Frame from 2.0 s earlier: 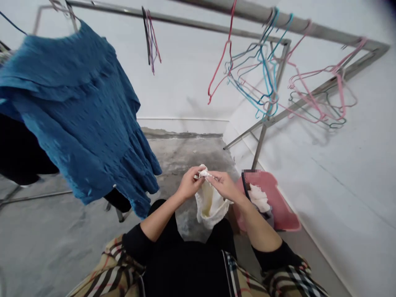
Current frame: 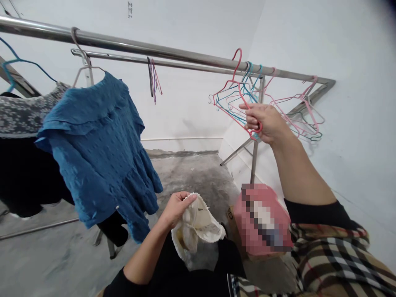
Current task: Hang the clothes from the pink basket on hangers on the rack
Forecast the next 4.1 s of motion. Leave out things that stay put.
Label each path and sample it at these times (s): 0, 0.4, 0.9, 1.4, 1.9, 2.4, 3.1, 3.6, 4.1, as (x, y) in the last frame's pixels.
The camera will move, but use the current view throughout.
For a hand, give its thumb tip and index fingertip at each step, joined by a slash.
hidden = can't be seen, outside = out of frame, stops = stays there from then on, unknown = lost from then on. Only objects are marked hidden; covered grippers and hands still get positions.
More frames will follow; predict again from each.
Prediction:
cream lace top: (195, 227) (196, 219) (189, 209) (192, 213) (203, 230) (200, 225) (196, 223) (202, 217) (207, 217)
red hanger: (235, 97) (249, 142) (240, 218) (217, 214) (222, 203) (225, 201) (207, 199) (205, 195) (211, 194)
left hand: (198, 195)/(194, 204) (194, 190)/(194, 191) (196, 190)/(195, 185) (213, 208)/(217, 207) (208, 200)/(210, 196) (207, 199)/(209, 195) (186, 196)/(187, 193) stops
right hand: (241, 110)/(242, 109) (251, 191)/(252, 183) (253, 217)/(247, 224) (222, 203)/(220, 208) (241, 204)/(244, 193) (221, 208)/(226, 203) (239, 202)/(238, 201) (242, 205)/(241, 195) (242, 201)/(237, 202)

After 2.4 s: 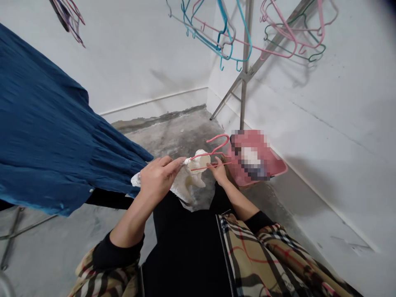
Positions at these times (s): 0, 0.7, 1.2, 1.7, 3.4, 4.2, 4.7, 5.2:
cream lace top: (193, 180) (189, 179) (193, 174) (196, 173) (84, 119) (81, 104) stops
red hanger: (204, 159) (189, 160) (185, 157) (189, 155) outside hidden hidden hidden
white knit top: (249, 157) (249, 157) (249, 157) (249, 157) (249, 157) (249, 157) (250, 153) (250, 145)
left hand: (180, 164)/(183, 158) (159, 165)/(162, 161) (156, 163)/(158, 159) (158, 164)/(162, 160) outside (214, 159)/(220, 154) (221, 155)/(226, 152) (219, 159)/(223, 156)
right hand: (207, 164)/(212, 157) (223, 154)/(222, 153) (224, 157)/(223, 148) (220, 156)/(217, 157) (217, 184)/(214, 179) unknown

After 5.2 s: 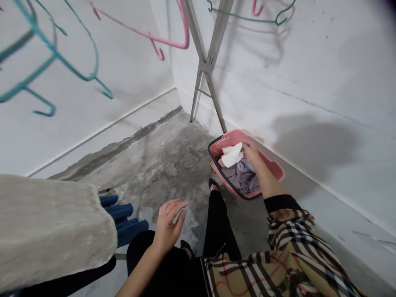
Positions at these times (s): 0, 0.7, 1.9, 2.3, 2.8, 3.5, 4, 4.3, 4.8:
white knit top: (233, 155) (128, 249) outside outside outside outside outside outside outside
left hand: (182, 211)/(187, 205) (155, 274)/(149, 238) unknown

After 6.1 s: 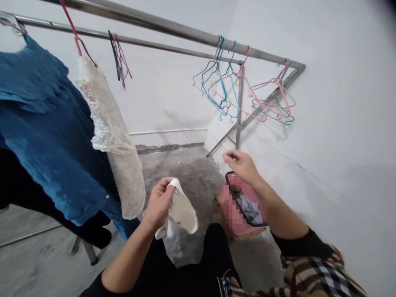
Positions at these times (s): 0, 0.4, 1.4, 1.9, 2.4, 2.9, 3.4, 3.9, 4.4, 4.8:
white knit top: (178, 210) (172, 222) (166, 211) (167, 198) (180, 212) (186, 207) (191, 216) (197, 217) (204, 211) (214, 212)
white hanger: (204, 76) (204, 76) (204, 158) (210, 200) (199, 199) (201, 182) (198, 188) (187, 189) (188, 190) (201, 183)
left hand: (180, 183)/(176, 183) (176, 188)/(175, 187) (164, 177)/(161, 180) (166, 171)/(163, 173) (180, 178)/(179, 177) (188, 182)/(187, 177) (186, 188)/(184, 182) (173, 192)/(172, 186) (177, 194)/(175, 190) (168, 191)/(169, 183)
right hand: (225, 158)/(223, 160) (225, 94)/(227, 96) (246, 187)/(241, 186) (264, 231)/(256, 228) (229, 220)/(224, 219) (236, 204)/(242, 194) (215, 206)/(211, 204) (235, 201)/(234, 198) (240, 208)/(237, 196) (259, 201)/(253, 203)

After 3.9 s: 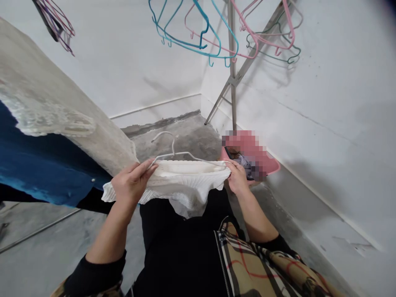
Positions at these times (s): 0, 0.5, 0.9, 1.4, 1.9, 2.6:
white knit top: (186, 183) (190, 177) (200, 176) (202, 171) (200, 161) (129, 84)
white hanger: (174, 160) (174, 161) (185, 151) (198, 142) (195, 120) outside
left hand: (154, 165)/(153, 160) (158, 167)/(157, 163) (149, 165)/(150, 158) (127, 160)/(130, 157) (126, 161)/(127, 156) (148, 165)/(149, 157)
right hand: (225, 162)/(224, 160) (226, 168)/(225, 157) (244, 159)/(239, 162) (251, 155)/(245, 157) (249, 136)/(248, 133) outside

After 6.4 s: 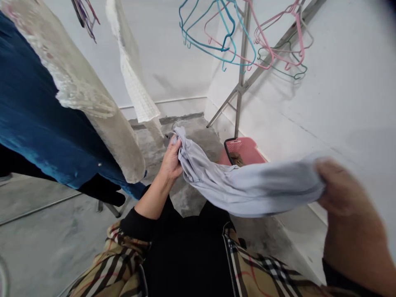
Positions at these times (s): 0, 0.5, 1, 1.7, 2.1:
light gray garment: (241, 186) (227, 189) (227, 185) (223, 185) (208, 170)
left hand: (182, 138)/(181, 133) (220, 176)/(220, 167) (202, 182)/(200, 174) unknown

